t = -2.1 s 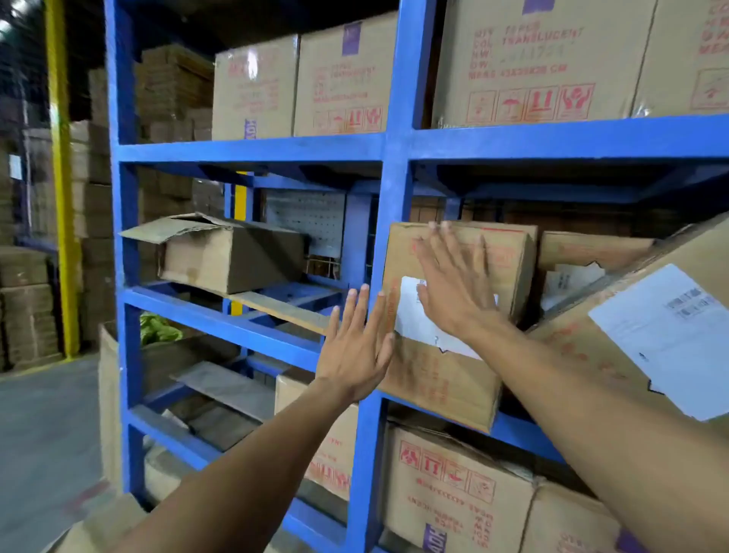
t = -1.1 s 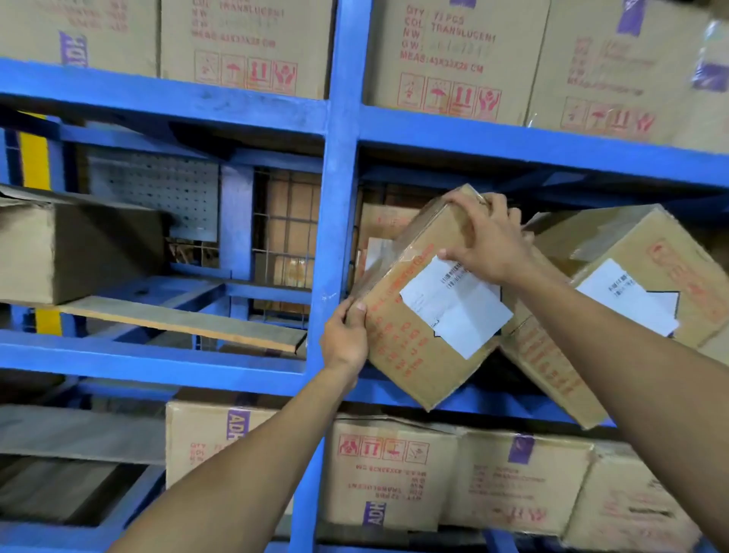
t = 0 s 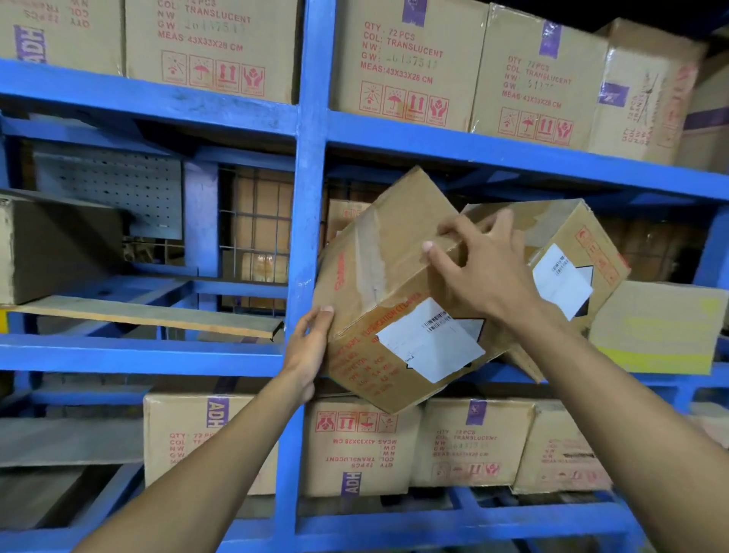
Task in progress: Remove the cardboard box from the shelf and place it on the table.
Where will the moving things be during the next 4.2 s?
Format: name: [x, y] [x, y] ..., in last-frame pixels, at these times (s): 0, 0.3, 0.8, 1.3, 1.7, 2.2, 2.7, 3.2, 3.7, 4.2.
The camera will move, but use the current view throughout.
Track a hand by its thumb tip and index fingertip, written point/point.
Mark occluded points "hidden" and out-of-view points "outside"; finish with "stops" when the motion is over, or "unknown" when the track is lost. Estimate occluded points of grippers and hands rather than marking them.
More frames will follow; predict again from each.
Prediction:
Glodway cardboard box with clear tape: [408, 294] [417, 291] [414, 293] [362, 343] [402, 430] hidden hidden hidden hidden hidden
left hand: [331, 303]/[328, 305] [334, 296]/[320, 293] [334, 288]/[316, 283] [283, 364]/[285, 338] [327, 466]/[334, 388] outside unknown
right hand: [426, 245]/[441, 227] [413, 240]/[422, 214] [391, 237]/[415, 203] [345, 323]/[385, 264] outside/[546, 484] unknown

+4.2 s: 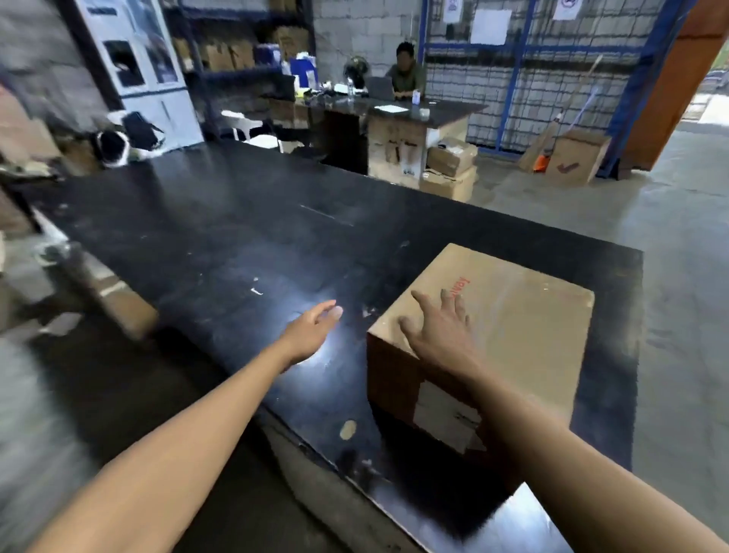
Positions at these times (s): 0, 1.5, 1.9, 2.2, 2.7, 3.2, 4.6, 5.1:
Glodway cardboard box with brown tape: hidden hidden hidden hidden hidden outside [307, 268] [325, 270]

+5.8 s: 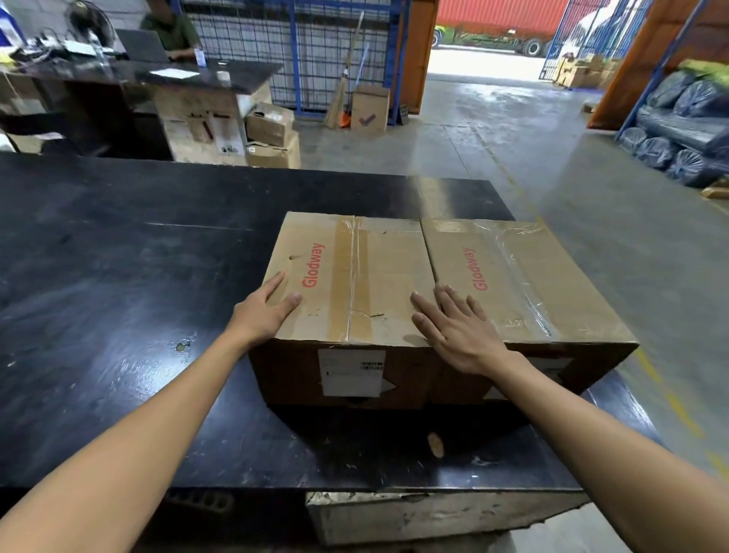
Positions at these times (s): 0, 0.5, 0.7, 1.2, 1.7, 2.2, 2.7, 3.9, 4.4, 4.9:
Glodway cardboard box with brown tape: [347, 306] [349, 307] [344, 309] [267, 301] stops
cardboard box with yellow markings: hidden hidden hidden hidden hidden hidden hidden hidden outside [36, 380]
left hand: [300, 290]/[281, 270] [303, 290]/[282, 270] [297, 291]/[278, 271] [74, 447]/[25, 440] unknown
right hand: [416, 315]/[416, 290] [407, 320]/[417, 288] [393, 314]/[407, 285] [162, 371]/[159, 334] unknown

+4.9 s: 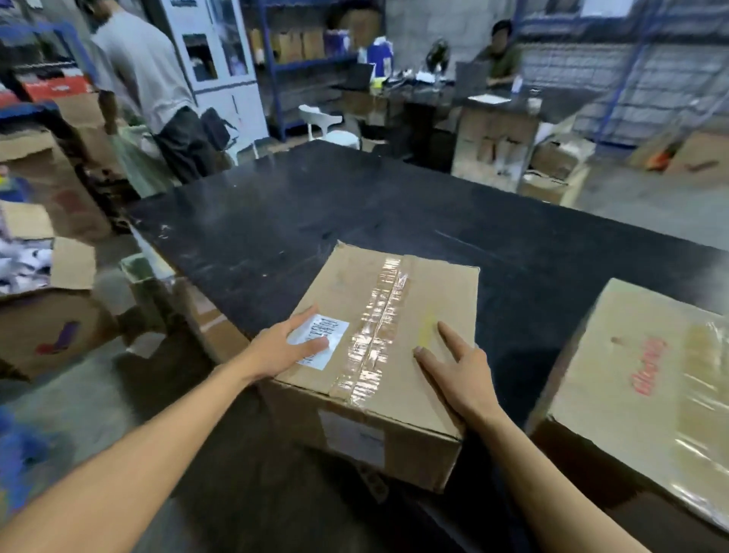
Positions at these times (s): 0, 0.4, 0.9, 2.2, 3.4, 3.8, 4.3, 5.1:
cardboard box with yellow markings: [374, 353] [418, 323] [448, 322] [471, 333] stops
left hand: [329, 335]/[316, 304] [384, 297]/[380, 273] [417, 291]/[412, 267] [290, 338]/[276, 325] unknown
right hand: [418, 347]/[438, 322] [462, 315]/[487, 304] [500, 322]/[522, 305] [348, 312]/[353, 298] unknown

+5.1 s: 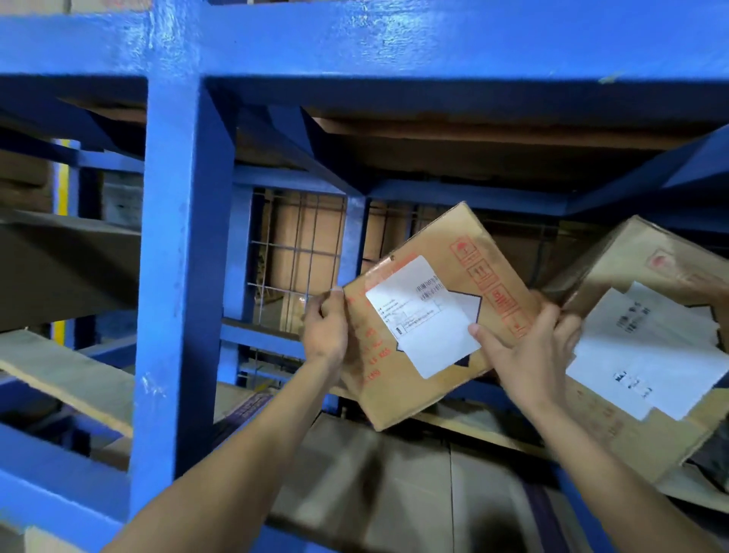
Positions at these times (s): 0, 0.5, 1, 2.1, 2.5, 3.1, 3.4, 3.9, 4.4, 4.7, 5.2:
Glodway cardboard box with clear tape and white label: [435, 316] [394, 366] [398, 372] [435, 370] [440, 523] outside hidden hidden hidden hidden hidden
left hand: [334, 287]/[336, 293] [343, 299]/[334, 304] [333, 341]/[318, 319] [344, 298]/[290, 251] [269, 483]/[252, 334] unknown
right hand: [469, 330]/[533, 297] [444, 392]/[475, 390] [475, 336]/[468, 308] [557, 298]/[555, 258] outside/[708, 441] unknown

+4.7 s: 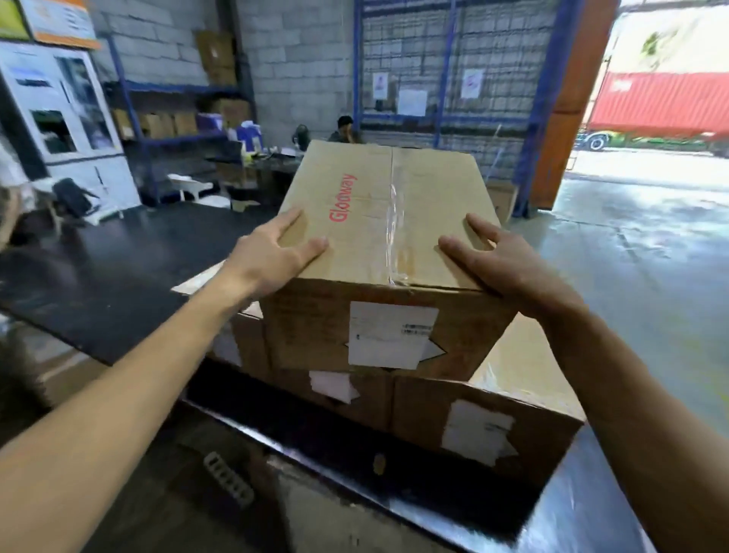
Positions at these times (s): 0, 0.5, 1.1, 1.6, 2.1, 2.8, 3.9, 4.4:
Glodway cardboard box with clear tape and white label: [390, 257] [506, 291] [505, 294] [504, 296] [514, 294] hidden hidden hidden
left hand: [326, 233]/[297, 202] [458, 239]/[435, 226] [462, 242]/[435, 227] [458, 242]/[435, 230] [330, 262]/[330, 254] outside unknown
right hand: [438, 231]/[466, 210] [552, 247]/[579, 240] [554, 253]/[582, 247] [555, 256]/[585, 251] [369, 256]/[375, 235] outside unknown

